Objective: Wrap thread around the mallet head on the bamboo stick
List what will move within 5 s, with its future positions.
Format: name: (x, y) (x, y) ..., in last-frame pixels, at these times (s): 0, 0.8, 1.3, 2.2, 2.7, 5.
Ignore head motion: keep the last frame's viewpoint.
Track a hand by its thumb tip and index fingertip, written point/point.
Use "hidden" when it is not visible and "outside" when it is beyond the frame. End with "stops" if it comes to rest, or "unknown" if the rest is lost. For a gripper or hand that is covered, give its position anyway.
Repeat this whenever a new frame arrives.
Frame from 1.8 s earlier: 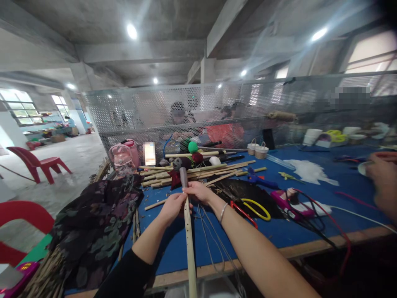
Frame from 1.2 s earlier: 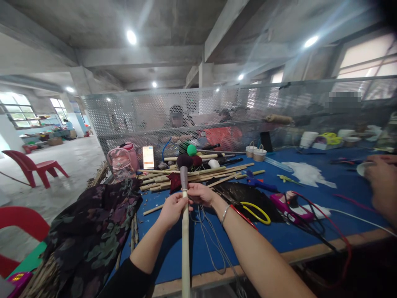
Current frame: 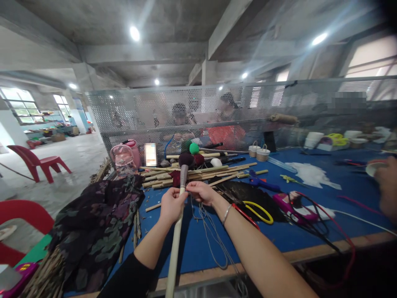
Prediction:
bamboo stick with yarn mallet head: (178, 225) (185, 221) (186, 221) (185, 222) (186, 222) (160, 221)
grey thread: (209, 230) (210, 229) (210, 230) (209, 231) (210, 230) (196, 233)
left hand: (188, 192)/(184, 194) (189, 189)/(189, 196) (192, 198)/(188, 201) (191, 195)/(189, 202) (192, 198)/(183, 202) (165, 185)/(164, 189)

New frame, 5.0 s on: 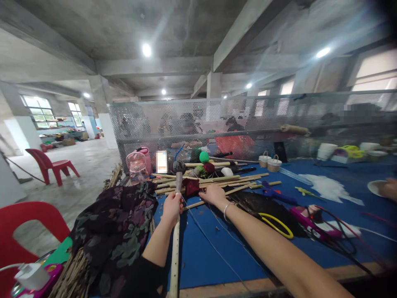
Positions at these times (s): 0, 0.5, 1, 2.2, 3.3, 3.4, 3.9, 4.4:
grey thread: (211, 244) (232, 210) (232, 188) (214, 243) (221, 253) stops
right hand: (201, 193)/(206, 194) (198, 148)/(198, 153) (201, 107)/(201, 114) (211, 207)/(210, 198) (294, 254)/(299, 247) (294, 249)/(296, 247) (289, 254)/(289, 257) (263, 247)/(251, 227)

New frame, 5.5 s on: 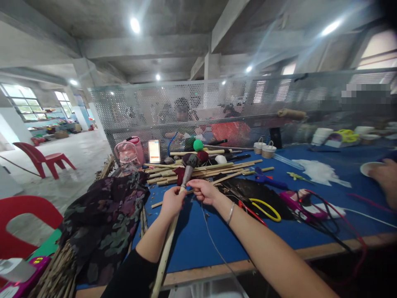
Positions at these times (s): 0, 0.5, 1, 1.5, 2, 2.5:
bamboo stick with yarn mallet head: (174, 223) (180, 224) (182, 225) (182, 223) (185, 223) (192, 225)
grey thread: (209, 233) (210, 236) (217, 236) (220, 234) stops
left hand: (187, 190)/(187, 192) (190, 186)/(192, 194) (197, 191)/(192, 194) (198, 191)/(192, 194) (199, 196)/(192, 199) (203, 199)/(195, 198)
right hand: (188, 184)/(188, 185) (190, 184)/(189, 184) (192, 185)/(193, 188) (193, 184)/(195, 187) stops

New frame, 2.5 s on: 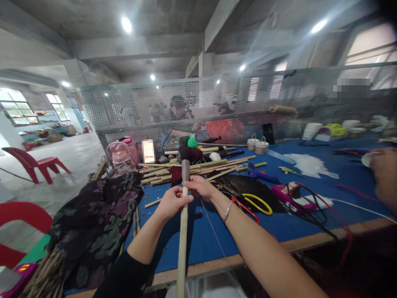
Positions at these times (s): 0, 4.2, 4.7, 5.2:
bamboo stick with yarn mallet head: (184, 222) (165, 221) (165, 219) (171, 215)
grey thread: (213, 229) (186, 230) (192, 227) (196, 225)
left hand: (194, 196)/(187, 195) (182, 189)/(183, 187) (179, 192)/(182, 189) (182, 181)/(183, 178)
right hand: (183, 182)/(188, 186) (219, 235)/(217, 227) (173, 193)/(177, 197) (181, 181)/(185, 187)

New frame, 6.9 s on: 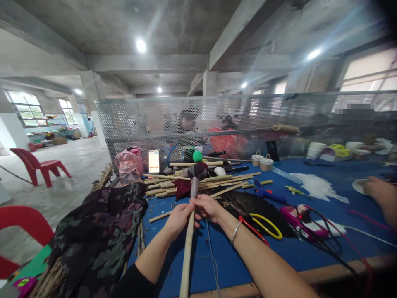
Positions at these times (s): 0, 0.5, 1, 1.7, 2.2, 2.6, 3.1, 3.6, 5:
bamboo stick with yarn mallet head: (190, 229) (195, 231) (193, 234) (190, 232) (191, 234) (192, 237) (192, 238) (193, 241) (198, 244)
grey thread: (210, 244) (212, 247) (212, 248) (213, 247) (214, 248) (217, 247) (219, 248) (221, 251) (226, 255)
left hand: (197, 203)/(197, 211) (199, 208)/(195, 214) (200, 213)/(192, 216) (198, 209)/(195, 215) (199, 211)/(193, 215) (199, 211)/(192, 215) (198, 213)/(197, 216) (197, 212)/(194, 217) (202, 215)/(200, 217)

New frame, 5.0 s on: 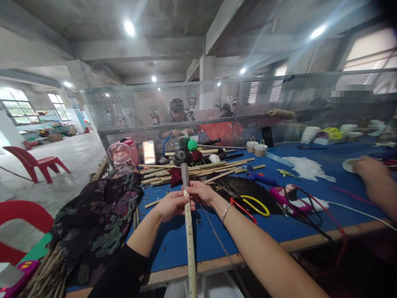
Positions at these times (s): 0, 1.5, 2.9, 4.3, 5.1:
bamboo stick with yarn mallet head: (189, 223) (176, 218) (175, 220) (185, 221) (186, 220)
grey thread: (215, 232) (208, 223) stops
left hand: (192, 198)/(191, 200) (187, 190)/(188, 198) (186, 191)/(184, 200) (192, 198)/(183, 201) (191, 197)/(185, 200)

